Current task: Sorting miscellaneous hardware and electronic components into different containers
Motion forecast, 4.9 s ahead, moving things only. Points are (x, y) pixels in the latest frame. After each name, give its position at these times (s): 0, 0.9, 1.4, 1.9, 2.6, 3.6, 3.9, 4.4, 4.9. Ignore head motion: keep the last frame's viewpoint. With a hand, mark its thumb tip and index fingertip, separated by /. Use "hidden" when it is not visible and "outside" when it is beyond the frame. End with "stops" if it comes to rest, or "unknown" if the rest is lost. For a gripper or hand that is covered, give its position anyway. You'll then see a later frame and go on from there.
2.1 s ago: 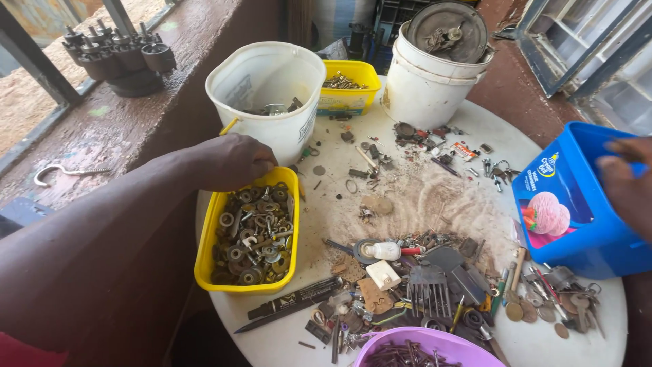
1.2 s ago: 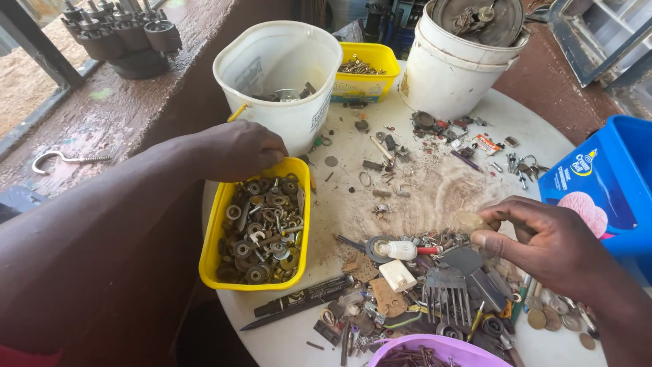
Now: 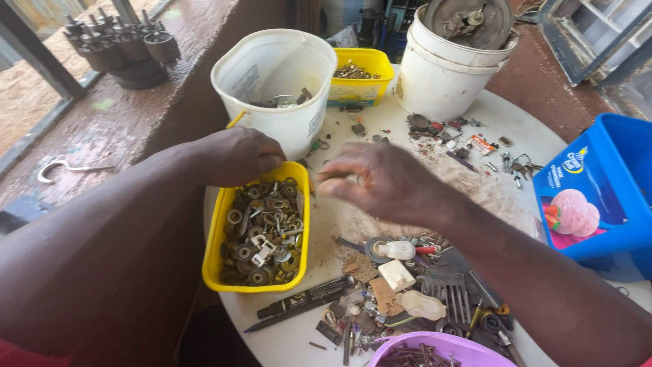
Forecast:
right hand: (327, 189)/(326, 188) (355, 185)/(352, 185) (300, 176)/(293, 171) (327, 178)/(329, 177) (391, 251)/(388, 259) (319, 154)/(317, 152) (333, 151)/(337, 151) (387, 121)/(376, 118) (390, 112)/(387, 116)

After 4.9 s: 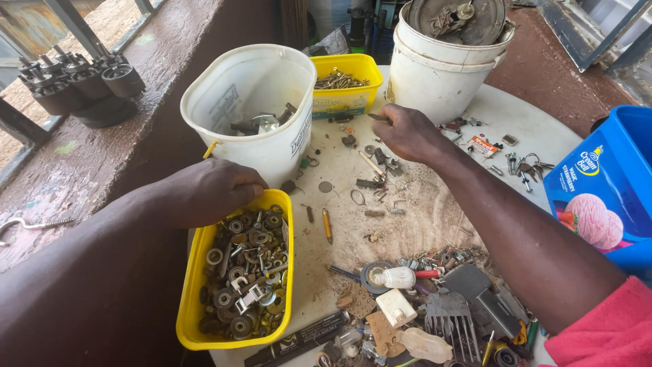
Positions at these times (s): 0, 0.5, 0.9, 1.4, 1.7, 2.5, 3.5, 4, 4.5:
right hand: (375, 126)/(374, 129) (315, 153)/(319, 152) (351, 173)/(351, 170) (361, 126)/(358, 121) (354, 123)/(347, 120) (362, 135)/(363, 132) (383, 113)/(381, 122) (380, 134)/(376, 131) (350, 153)/(346, 146)

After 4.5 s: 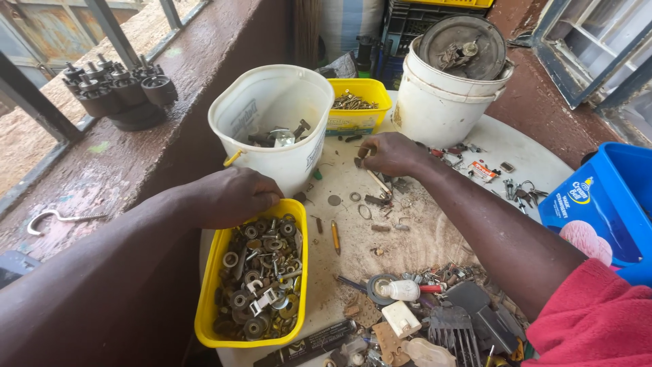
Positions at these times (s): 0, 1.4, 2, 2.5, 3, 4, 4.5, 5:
dark round metal cap: (422, 151) (422, 151) (422, 151) (422, 151) (422, 151) (422, 151) (422, 151) (424, 171)
dull metal coin: hidden (389, 178) (397, 169) (478, 234) outside hidden hidden hidden
left hand: (277, 191)/(282, 201) (278, 194)/(281, 203) (277, 193)/(282, 202) (273, 201)/(273, 208) (269, 202)/(271, 203) (281, 195)/(282, 206) stops
right hand: (363, 168)/(358, 160) (399, 178)/(396, 174) (405, 175)/(406, 180) (505, 244)/(501, 251) outside (488, 164)/(474, 162) (460, 165)/(455, 162) (439, 164)/(424, 166)

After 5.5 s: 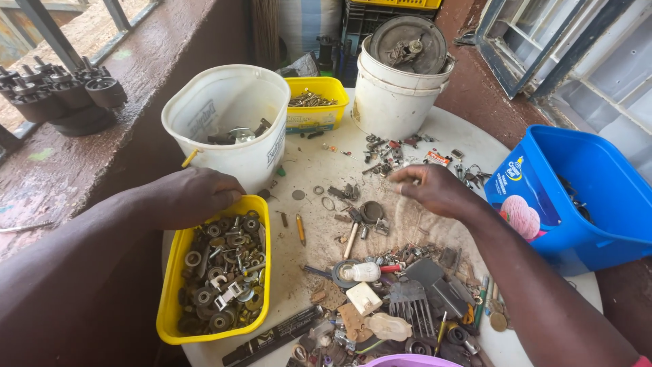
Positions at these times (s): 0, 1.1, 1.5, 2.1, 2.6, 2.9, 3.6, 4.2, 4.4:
left hand: (238, 190)/(245, 198) (239, 190)/(243, 199) (237, 189)/(245, 196) (234, 194)/(232, 203) (234, 191)/(238, 197) (236, 191)/(238, 197) (241, 188)/(244, 197) stops
right hand: (399, 190)/(389, 180) (380, 201)/(372, 197) (362, 215)/(360, 212) (381, 223)/(381, 219) (609, 127)/(620, 124) (481, 154)/(476, 143) (394, 140)/(391, 135) (374, 158)/(370, 156) (378, 140)/(374, 135)

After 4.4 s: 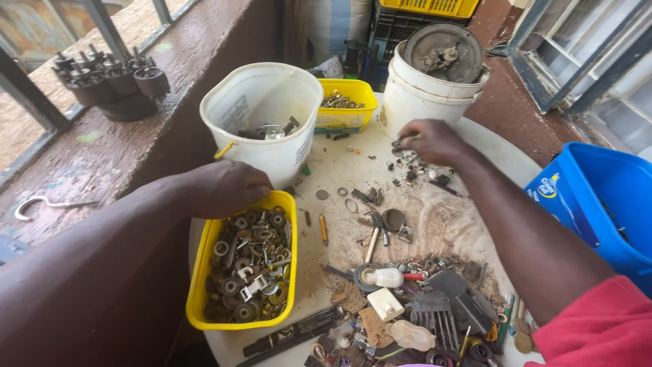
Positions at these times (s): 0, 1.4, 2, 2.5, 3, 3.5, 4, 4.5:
right hand: (402, 149)/(398, 144) (612, 189)/(607, 178) (413, 154)/(410, 157) (415, 159)/(411, 160) (323, 174)/(311, 174) (388, 170)/(387, 171) (400, 156)/(400, 153) (372, 154)/(366, 153)

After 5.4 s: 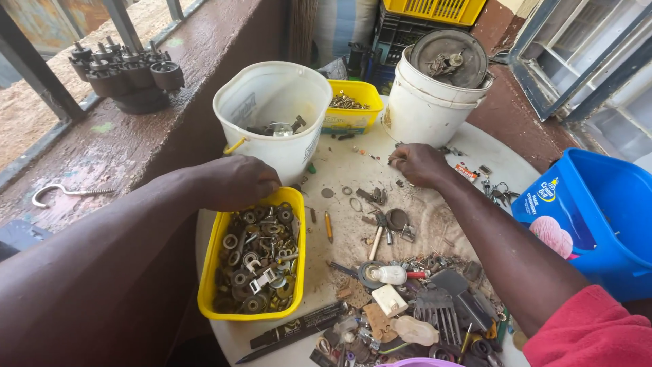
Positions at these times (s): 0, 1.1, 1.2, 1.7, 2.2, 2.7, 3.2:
left hand: (275, 180)/(281, 190) (278, 181)/(282, 188) (277, 181)/(283, 186) (279, 180)/(284, 184) (277, 180)/(281, 186) (277, 182)/(277, 192) (274, 186)/(267, 197)
right hand: (393, 164)/(389, 164) (398, 170)/(397, 163) (398, 171)/(395, 164) (402, 166)/(394, 164) (383, 162)/(383, 165) (454, 154)/(467, 171) (617, 200)/(602, 204)

